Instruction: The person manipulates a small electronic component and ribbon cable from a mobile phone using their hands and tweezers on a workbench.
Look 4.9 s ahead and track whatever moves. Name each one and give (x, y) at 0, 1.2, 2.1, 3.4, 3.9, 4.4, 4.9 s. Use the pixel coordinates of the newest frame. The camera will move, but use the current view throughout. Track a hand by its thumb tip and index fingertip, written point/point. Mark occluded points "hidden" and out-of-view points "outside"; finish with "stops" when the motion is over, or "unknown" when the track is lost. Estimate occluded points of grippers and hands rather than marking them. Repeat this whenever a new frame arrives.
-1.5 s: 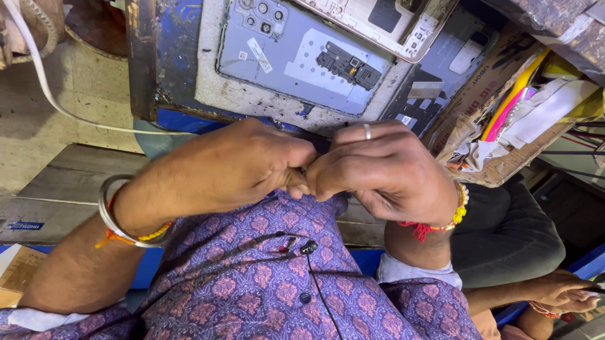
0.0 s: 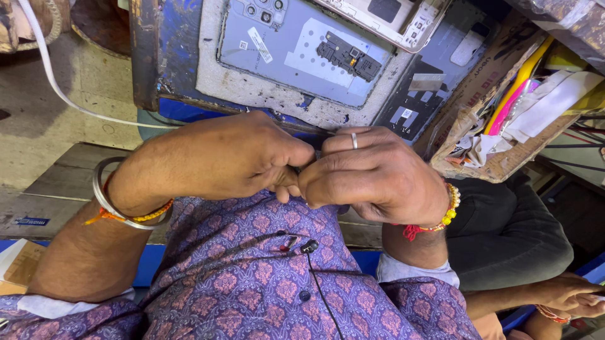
small phone circuit board: hidden (315, 170) (327, 144) (332, 138) (324, 138) (331, 137) (332, 138)
left hand: (288, 174)/(293, 185) (318, 184)/(320, 174) (323, 145)/(316, 135) (338, 154)/(321, 131) (334, 154)/(304, 121) (332, 153)/(325, 101) (331, 151)/(325, 104)
right hand: (328, 199)/(313, 197) (387, 222)/(352, 206) (353, 160)/(371, 162) (347, 155)/(362, 157) (343, 151)/(359, 152) (352, 150)/(366, 154) (342, 154)/(356, 154)

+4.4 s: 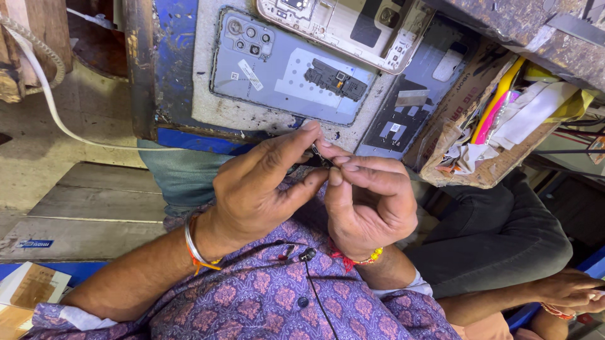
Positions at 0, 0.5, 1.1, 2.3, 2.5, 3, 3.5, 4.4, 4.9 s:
small phone circuit board: (319, 157) (320, 157) (316, 157) (311, 157) (312, 155) (311, 166) (317, 160) (326, 168) (326, 173)
left hand: (321, 171)/(309, 125) (321, 168)/(311, 127) (317, 168)/(310, 128) (317, 168)/(309, 133) (314, 167)/(307, 128) (319, 180)/(323, 131) (312, 174)/(325, 137) (311, 175)/(309, 170) (311, 179)/(307, 175)
right hand: (339, 168)/(353, 171) (330, 172)/(344, 171) (319, 173)/(335, 173) (317, 171)/(333, 175) (320, 170)/(332, 168) (344, 159)/(334, 160) (342, 154)/(351, 153) (354, 166)/(349, 177) (344, 177)/(353, 178)

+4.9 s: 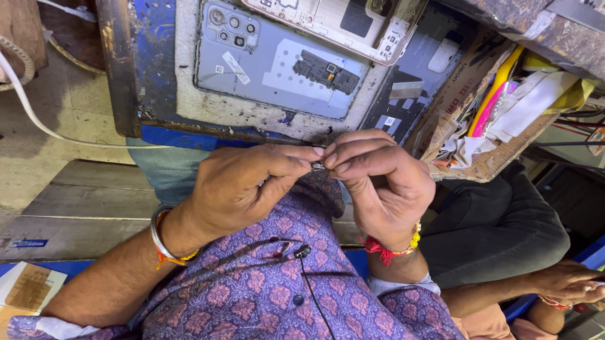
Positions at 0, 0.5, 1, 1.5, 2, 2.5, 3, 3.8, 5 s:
right hand: (336, 169)/(346, 170) (349, 172)/(341, 181) (352, 174)/(350, 183) (346, 166)/(354, 177) (336, 171)/(344, 178) (345, 163)/(352, 173) (342, 167)/(341, 177) (352, 169)/(347, 177) (337, 172)/(345, 178)

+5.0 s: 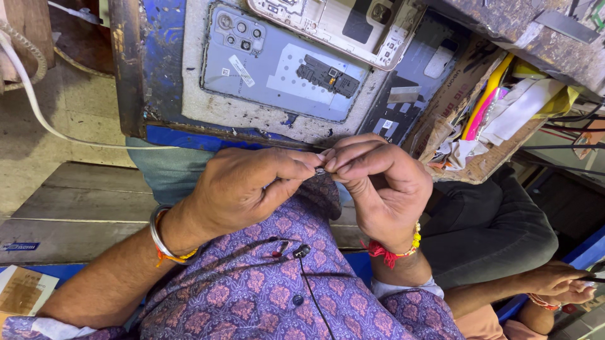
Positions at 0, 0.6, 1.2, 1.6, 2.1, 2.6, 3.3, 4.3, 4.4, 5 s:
small phone circuit board: (320, 171) (321, 170) (320, 167) (323, 166) (320, 168) (321, 170) (318, 177) (302, 178) (302, 176) (310, 170)
left hand: (307, 177)/(300, 168) (307, 177)/(304, 169) (307, 176)/(304, 168) (308, 175)/(303, 168) (307, 175)/(303, 167) (308, 178)/(302, 168) (302, 181)/(303, 168) (298, 188)/(303, 178) (302, 185)/(301, 172) (305, 179)/(299, 167)
right hand: (341, 171)/(347, 177) (347, 173)/(351, 182) (343, 178)/(341, 187) (352, 172)/(351, 180) (336, 170)/(345, 181) (343, 171)/(347, 179) (332, 172)/(340, 183) (362, 191)/(374, 195) (350, 190)/(367, 194) (338, 179)/(344, 180)

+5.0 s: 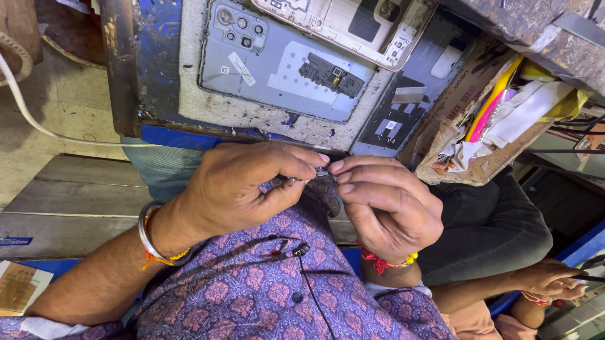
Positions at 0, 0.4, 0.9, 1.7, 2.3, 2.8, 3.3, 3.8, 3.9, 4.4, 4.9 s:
small phone circuit board: (314, 174) (316, 174) (318, 175) (323, 170) (310, 181) (308, 179) (302, 186) (303, 187) (302, 187) (313, 177) (280, 225)
left hand: (308, 182)/(303, 170) (309, 181)/(306, 169) (307, 177)/(303, 167) (325, 179)/(300, 155) (307, 172)/(305, 165) (304, 169)/(303, 163) (304, 176)/(299, 169) (302, 174)/(298, 172) (300, 175)/(296, 173) (310, 175)/(300, 164) (273, 183)/(254, 180)
right hand: (342, 183)/(349, 185) (334, 182)/(343, 184) (330, 180)/(343, 181) (348, 180)/(358, 178) (334, 189)/(342, 189) (318, 191)/(330, 189) (319, 189)/(328, 189) (323, 191)/(324, 195) (320, 189)/(326, 193) (354, 172)/(360, 176) (465, 198)/(465, 205)

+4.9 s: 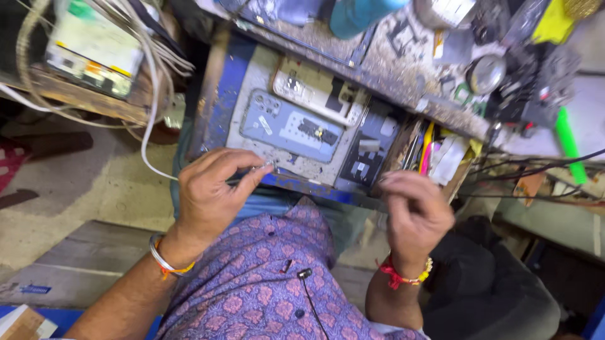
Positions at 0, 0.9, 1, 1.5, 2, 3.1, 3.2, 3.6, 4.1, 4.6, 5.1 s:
small phone circuit board: (269, 168) (304, 157) (315, 156) (366, 124) (369, 103) (376, 104) stops
left hand: (267, 169)/(256, 163) (268, 164)/(259, 155) (257, 163)/(241, 172) (275, 200)/(253, 208) (281, 201)/(259, 205) (254, 197)/(245, 199) (237, 202)/(234, 202) (228, 215)/(230, 204) unknown
right hand: (394, 183)/(391, 183) (314, 162)/(315, 157) (319, 161)/(322, 156) (362, 138)/(365, 133) (355, 123)/(362, 125) (389, 140)/(390, 129) (412, 134)/(414, 123) (440, 105)/(444, 94) (439, 100)/(447, 89) (444, 98)/(454, 86) (442, 94)/(452, 82)

